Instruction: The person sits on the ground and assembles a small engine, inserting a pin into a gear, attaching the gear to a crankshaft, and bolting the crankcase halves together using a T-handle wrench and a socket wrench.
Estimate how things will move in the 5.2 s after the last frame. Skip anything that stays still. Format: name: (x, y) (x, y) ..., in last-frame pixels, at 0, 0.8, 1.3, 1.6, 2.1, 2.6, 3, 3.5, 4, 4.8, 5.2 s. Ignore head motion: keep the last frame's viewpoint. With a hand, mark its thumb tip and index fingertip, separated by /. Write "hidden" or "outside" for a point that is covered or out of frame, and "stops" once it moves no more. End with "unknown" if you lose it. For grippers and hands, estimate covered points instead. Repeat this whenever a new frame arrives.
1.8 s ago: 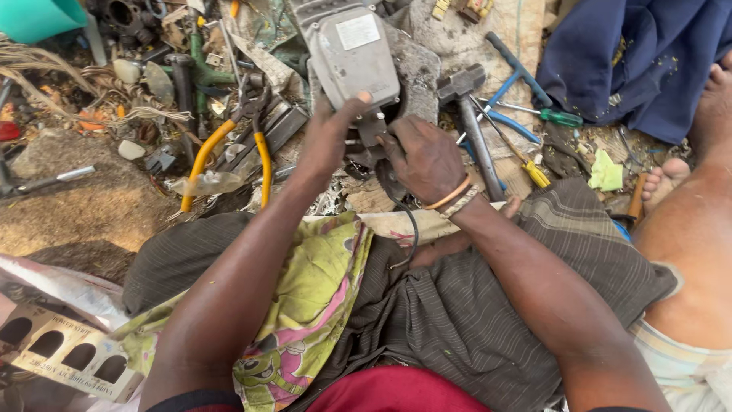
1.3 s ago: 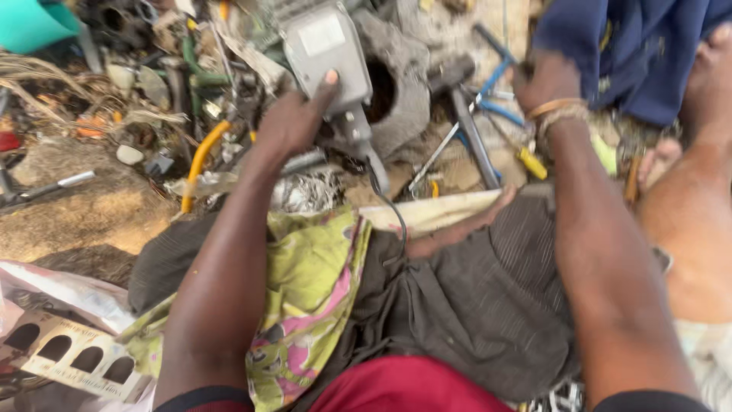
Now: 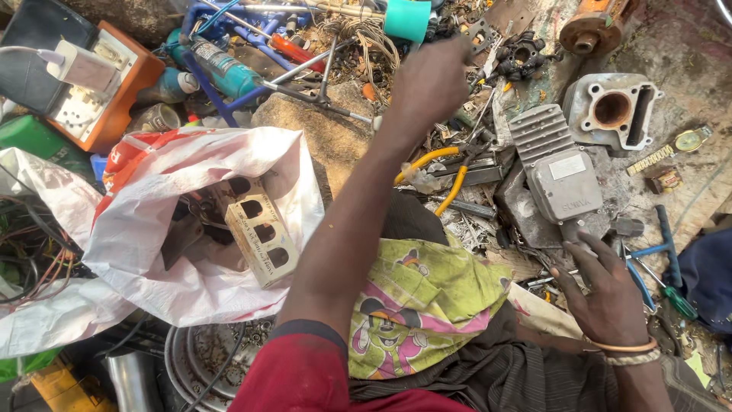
gray finned metal housing: (557, 169) (557, 169) (557, 169) (557, 169) (564, 164) (555, 156) (556, 154) (562, 156) (561, 155) (548, 153) (542, 157)
black T-handle wrench: (323, 98) (329, 95) outside outside outside (693, 246) outside outside outside outside outside
left hand: (449, 64)/(463, 61) (327, 89)/(322, 93) (721, 327)/outside (615, 206)/(654, 184) (590, 217)/(595, 221) (543, 230)/(603, 212) (548, 228)/(603, 208) (584, 233)/(598, 226) (586, 228)/(596, 229) (557, 223)/(601, 206) (562, 230)/(605, 212)
right hand: (555, 275)/(569, 246) (562, 277)/(568, 264) (690, 331)/outside outside outside (715, 251)/(698, 232) outside outside outside outside (688, 241)/(714, 219)

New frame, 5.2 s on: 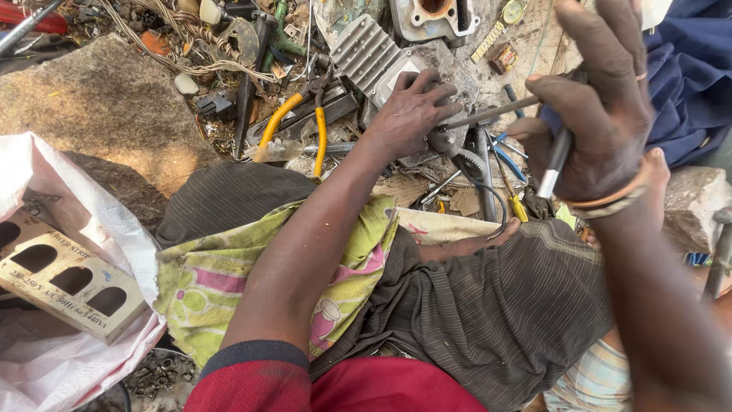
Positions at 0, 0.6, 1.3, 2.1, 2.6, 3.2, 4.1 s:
gray finned metal housing: (384, 69) (382, 67) (383, 74) (424, 67) (435, 71) (418, 69) (434, 73)
black T-handle wrench: (572, 97) (560, 121) (557, 114) (535, 118) (546, 121) (709, 120) (701, 152)
left hand: (432, 139)/(462, 108) (430, 142)/(462, 111) (455, 142)/(462, 127) (445, 140)/(433, 129) (442, 152)/(445, 116) (436, 148)/(432, 134) (437, 146)/(439, 122)
right hand: (514, 120)/(531, 88) (541, 121)/(544, 96) (562, 126)/(552, 114) (488, 131)/(509, 108) (489, 121)/(512, 106) (595, 127)/(588, 123) (601, 154)/(596, 151)

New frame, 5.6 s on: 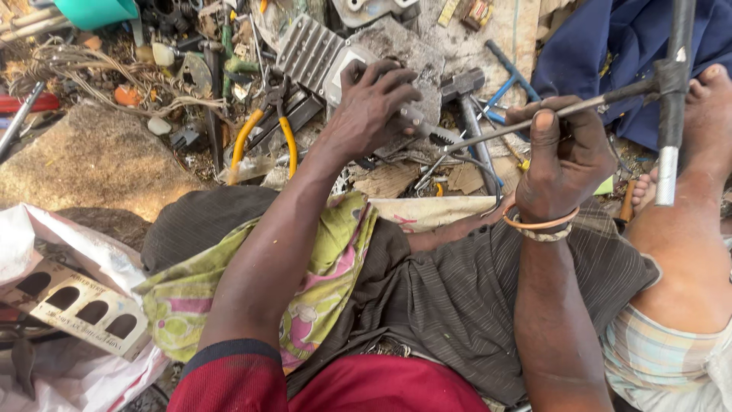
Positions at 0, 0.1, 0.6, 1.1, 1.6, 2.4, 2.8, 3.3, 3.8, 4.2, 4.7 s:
black T-handle wrench: (660, 82) (662, 83) (654, 82) (643, 84) (625, 90) (554, 118) (538, 128) (505, 102) (523, 103) (502, 99) (476, 100)
left hand: (409, 128)/(408, 108) (408, 125)/(406, 106) (415, 134)/(411, 113) (406, 113)/(409, 96) (418, 129)/(410, 103) (434, 124)/(440, 113) (430, 133)/(434, 119) (407, 138)/(419, 88) (385, 128)/(410, 73) (390, 139)/(409, 80) (393, 138)/(407, 82)
right hand: (544, 110)/(542, 110) (545, 111)/(545, 106) (540, 112)/(539, 107) (531, 113)/(530, 111) (518, 114)/(520, 109) (467, 116)/(471, 106) (452, 121)/(455, 109) (565, 107)/(515, 88) (577, 54)/(524, 54) (539, 47)/(522, 44) (447, 50)/(424, 24)

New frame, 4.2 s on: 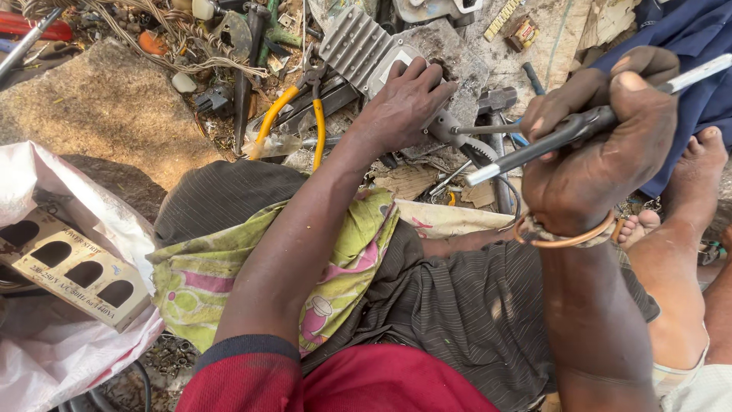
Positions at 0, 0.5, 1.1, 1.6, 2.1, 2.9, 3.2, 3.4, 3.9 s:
gray finned metal housing: (380, 63) (379, 68) (377, 96) (367, 103) (372, 102) (367, 103) (369, 100) (374, 101) (375, 102)
black T-handle wrench: (578, 126) (557, 122) (506, 113) (519, 87) (500, 106) (529, 106) (602, 86) (513, 87) (485, 112)
left hand: (417, 141)/(451, 86) (421, 141)/(449, 88) (435, 125)/(434, 72) (434, 139)/(421, 70) (469, 116)/(464, 89) (447, 119)/(445, 104) (457, 119)/(458, 102) (462, 106)/(465, 92) (447, 119)/(460, 88)
right hand: (631, 84)/(613, 76) (546, 68)/(520, 36) (538, 103)/(514, 79) (517, 68)/(522, 81) (535, 155)/(504, 61) (494, 107)/(477, 69) (545, 129)/(680, 15) (489, 128)/(522, 72) (478, 119)/(496, 92)

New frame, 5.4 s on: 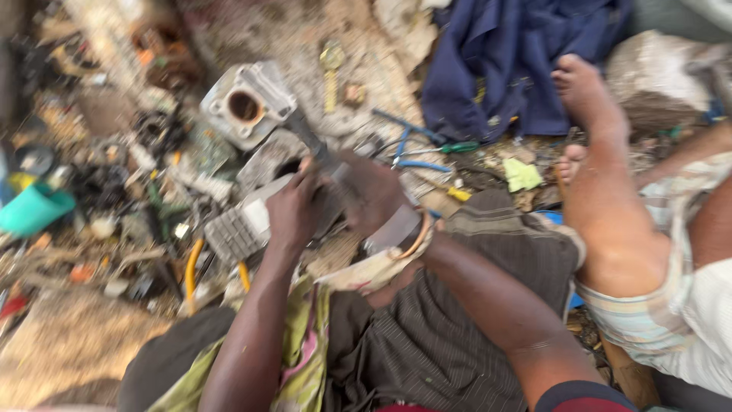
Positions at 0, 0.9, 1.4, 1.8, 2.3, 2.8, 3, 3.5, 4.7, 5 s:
black T-handle wrench: (337, 174) (425, 77) (419, 120) (403, 119) (383, 138) (381, 140) (391, 128) stops
gray toothed metal bracket: (358, 156) (358, 156) (358, 156) (358, 156) (358, 156) (358, 156) (358, 156) (334, 179) (345, 171) (335, 174)
left hand: (320, 196)/(318, 174) (328, 182)/(319, 179) (329, 185)/(317, 181) (335, 179)/(321, 183) (332, 179)/(318, 184) (329, 181)/(321, 181) (336, 176)/(318, 183) (281, 168)/(270, 172) (292, 164)/(277, 168) (285, 162)/(275, 172)
right hand: (324, 178)/(322, 165) (415, 103)/(413, 107) (415, 131)/(423, 122) (402, 106)/(405, 100) (379, 114)/(382, 112) (374, 115)/(376, 112) (355, 130)/(359, 125) (332, 185)/(336, 178) (346, 171)/(345, 167) (326, 193)/(321, 176)

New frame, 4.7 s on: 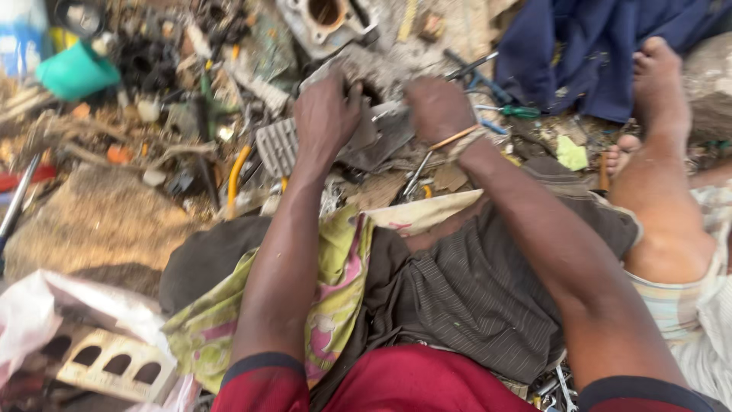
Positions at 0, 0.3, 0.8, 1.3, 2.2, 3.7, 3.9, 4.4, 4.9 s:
gray finned metal housing: (309, 137) (308, 137) (311, 136) (311, 136) (311, 136) (270, 117) (272, 117) (282, 113) (290, 107)
gray toothed metal bracket: (406, 109) (399, 108) (421, 97) (421, 97) (421, 97) (523, 57) (544, 38) (428, 130) hidden
small silver bolt: hidden hidden (404, 104) (396, 129) hidden hidden hidden hidden hidden
left hand: (359, 87)/(340, 88) (353, 82)/(339, 91) (336, 47)/(359, 69) (343, 80)/(357, 60) (73, 80)/(29, 72) (311, 153)/(314, 72) (309, 151)/(312, 70) (330, 128)/(323, 66) (329, 116)/(328, 58)
right hand: (411, 107)/(410, 103) (388, 125)/(388, 106) (406, 111)/(397, 104) (395, 83)/(386, 101) (148, 206)/(103, 163) (529, 36)/(528, 33) (576, 4)/(582, 5) (425, 117)/(415, 108) outside

